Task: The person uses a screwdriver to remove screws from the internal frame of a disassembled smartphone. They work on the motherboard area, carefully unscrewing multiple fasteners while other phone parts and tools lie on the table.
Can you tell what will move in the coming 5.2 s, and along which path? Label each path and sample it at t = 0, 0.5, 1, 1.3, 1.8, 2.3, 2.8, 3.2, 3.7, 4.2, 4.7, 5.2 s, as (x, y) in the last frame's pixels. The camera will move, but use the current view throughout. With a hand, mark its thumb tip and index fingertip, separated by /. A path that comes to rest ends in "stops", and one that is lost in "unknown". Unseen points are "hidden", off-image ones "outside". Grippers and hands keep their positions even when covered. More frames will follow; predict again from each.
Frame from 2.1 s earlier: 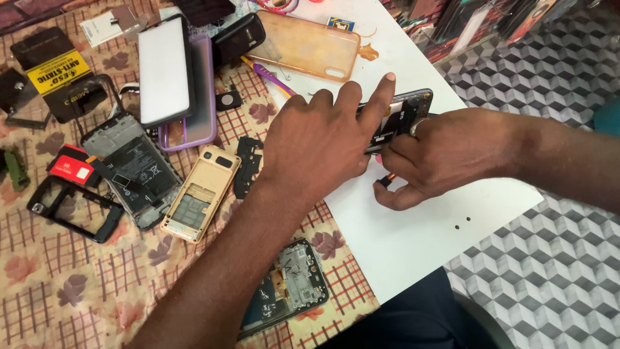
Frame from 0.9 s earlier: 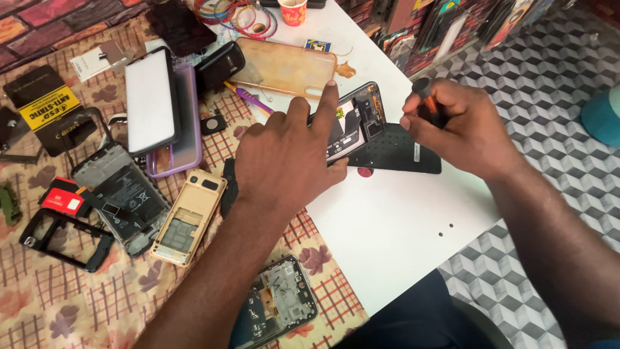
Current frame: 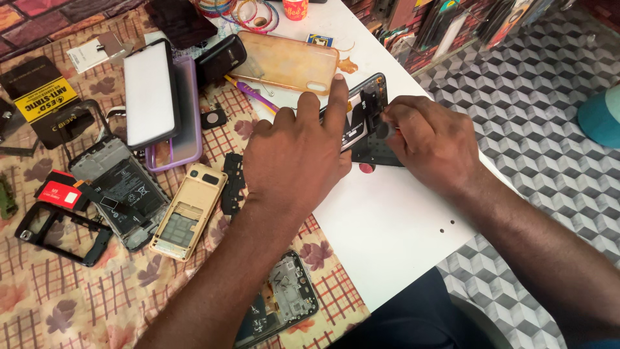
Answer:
orange and black screwdriver: (387, 130) (403, 130) (467, 112) (463, 137) (461, 134) (460, 133) (451, 128) (451, 133) (453, 131) (451, 134) (453, 133) (448, 143)
left hand: (343, 157)/(334, 80) (343, 148)/(337, 81) (353, 171)/(337, 86) (352, 163)/(336, 83) (350, 166)/(335, 83) (349, 165)/(333, 81) (349, 165)/(334, 82) (352, 167)/(338, 86) stops
right hand: (390, 127)/(394, 114) (390, 133)/(397, 119) (462, 117)/(445, 101) (450, 131)/(458, 127) (450, 129)/(475, 122) (443, 130)/(473, 116) (439, 144)/(491, 120) (434, 145)/(484, 128) (428, 144)/(484, 134) (426, 148)/(485, 134) (432, 133)/(484, 130) (439, 135)/(469, 146)

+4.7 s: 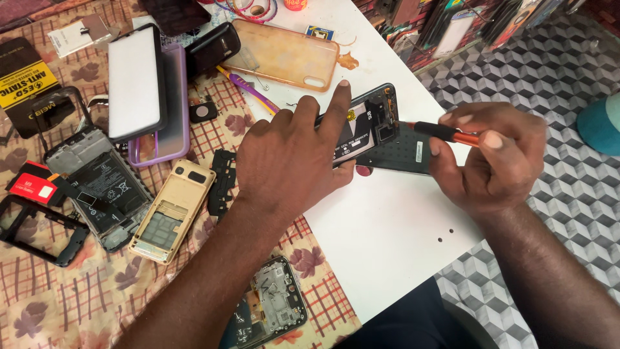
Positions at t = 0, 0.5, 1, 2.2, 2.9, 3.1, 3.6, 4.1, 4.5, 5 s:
orange and black screwdriver: (452, 135) (448, 146) (448, 142) (461, 130) (465, 129) (466, 131) (473, 134) (472, 135) (468, 139) (462, 141)
left hand: (348, 168)/(339, 84) (349, 169)/(337, 88) (348, 167)/(338, 86) (348, 166)/(336, 87) (349, 166)/(337, 86) (351, 169)/(336, 86) (357, 179)/(333, 85) stops
right hand: (431, 134)/(485, 133) (438, 137)/(470, 149) (428, 140)/(471, 144) (437, 136)/(496, 121) (442, 132)/(500, 120) (444, 132)/(498, 123) (447, 136)/(518, 137) (445, 136)/(514, 134) (439, 138)/(500, 140) (441, 141)/(522, 146)

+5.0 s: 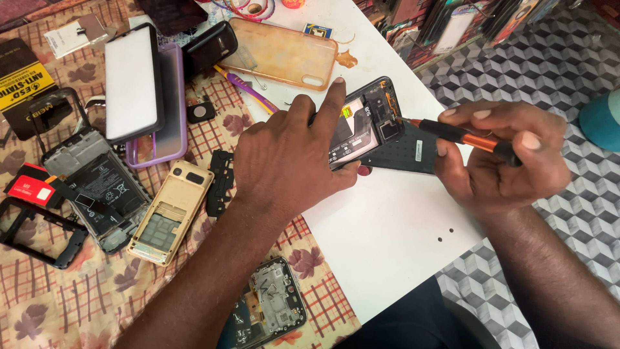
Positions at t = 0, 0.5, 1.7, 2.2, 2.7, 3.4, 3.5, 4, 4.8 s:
right hand: (442, 137)/(524, 140) (437, 136)/(504, 137) (443, 133)/(503, 127) (443, 141)/(516, 129) (429, 140)/(519, 133) (437, 138)/(513, 134) (428, 148)/(508, 148) (424, 148)/(511, 148) (428, 150)/(514, 147)

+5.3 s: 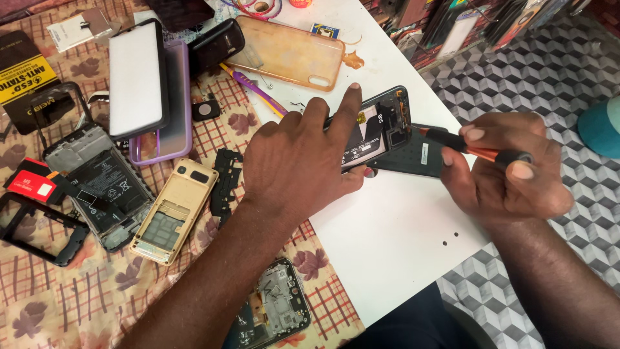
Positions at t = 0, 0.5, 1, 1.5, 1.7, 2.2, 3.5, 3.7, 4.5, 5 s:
opened black smartphone with white-labelled battery: (361, 135) (363, 136) (376, 134) (362, 141) (365, 146) (369, 147) (363, 134) (362, 134) (360, 145) (358, 145)
orange and black screwdriver: (469, 146) (466, 152) (475, 150) (466, 150) (456, 148) (457, 139) (447, 141) (447, 140) (464, 124) (456, 129)
left hand: (362, 179)/(348, 88) (362, 181)/(350, 88) (341, 156)/(368, 89) (351, 175)/(346, 117) (344, 162)/(339, 143) (333, 158)/(343, 126) (343, 154)/(338, 143) (342, 155)/(338, 142) (350, 164)/(343, 143) (348, 165)/(340, 143)
right hand: (441, 146)/(514, 166) (449, 152)/(499, 164) (446, 148)/(517, 157) (446, 154)/(520, 146) (434, 154)/(496, 145) (434, 146)/(487, 122) (438, 144)/(473, 137) (439, 142)/(472, 135) (467, 124)/(506, 108) (454, 130)/(485, 116)

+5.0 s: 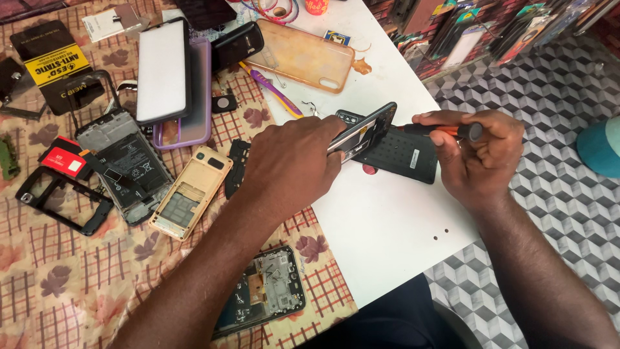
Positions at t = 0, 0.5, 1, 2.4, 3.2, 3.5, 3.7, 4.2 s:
orange and black screwdriver: (438, 130) (426, 140) (373, 121) (402, 137) (410, 137) (409, 136) (407, 138) (391, 147)
right hand: (436, 130)/(464, 120) (413, 140)/(444, 124) (381, 134)/(389, 103) (392, 126)/(397, 118) (399, 127)/(405, 120) (395, 129)/(401, 125) (393, 127)/(399, 124) (390, 139)/(399, 132)

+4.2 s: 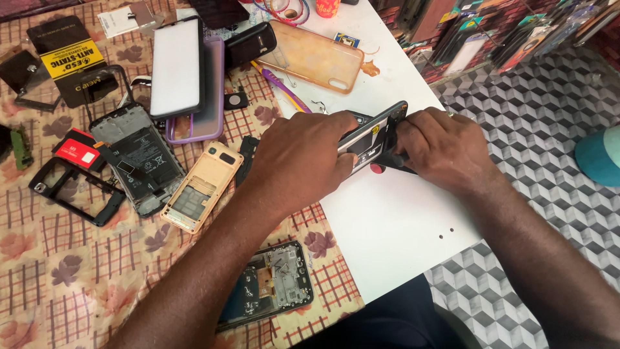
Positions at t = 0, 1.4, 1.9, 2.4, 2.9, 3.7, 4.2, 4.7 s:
opened black smartphone with white-labelled battery: (361, 145) (347, 140) (339, 151) (338, 195) (327, 223) (326, 244) (339, 228) (328, 223)
orange and black screwdriver: (400, 149) (420, 155) (454, 128) (433, 180) (417, 198) (416, 193) (391, 226) (438, 186)
left hand: (349, 161)/(344, 132) (331, 151)/(332, 128) (333, 157)/(331, 126) (339, 199)/(333, 172) (324, 228)/(333, 203) (351, 251)/(361, 182) (315, 256)/(352, 195) (332, 261)/(341, 184)
right hand: (399, 141)/(409, 135) (415, 162)/(419, 145) (430, 137)/(431, 126) (407, 187)/(408, 175) (390, 210)/(378, 195) (389, 218)/(395, 190) (366, 255)/(370, 196) (432, 209)/(426, 178)

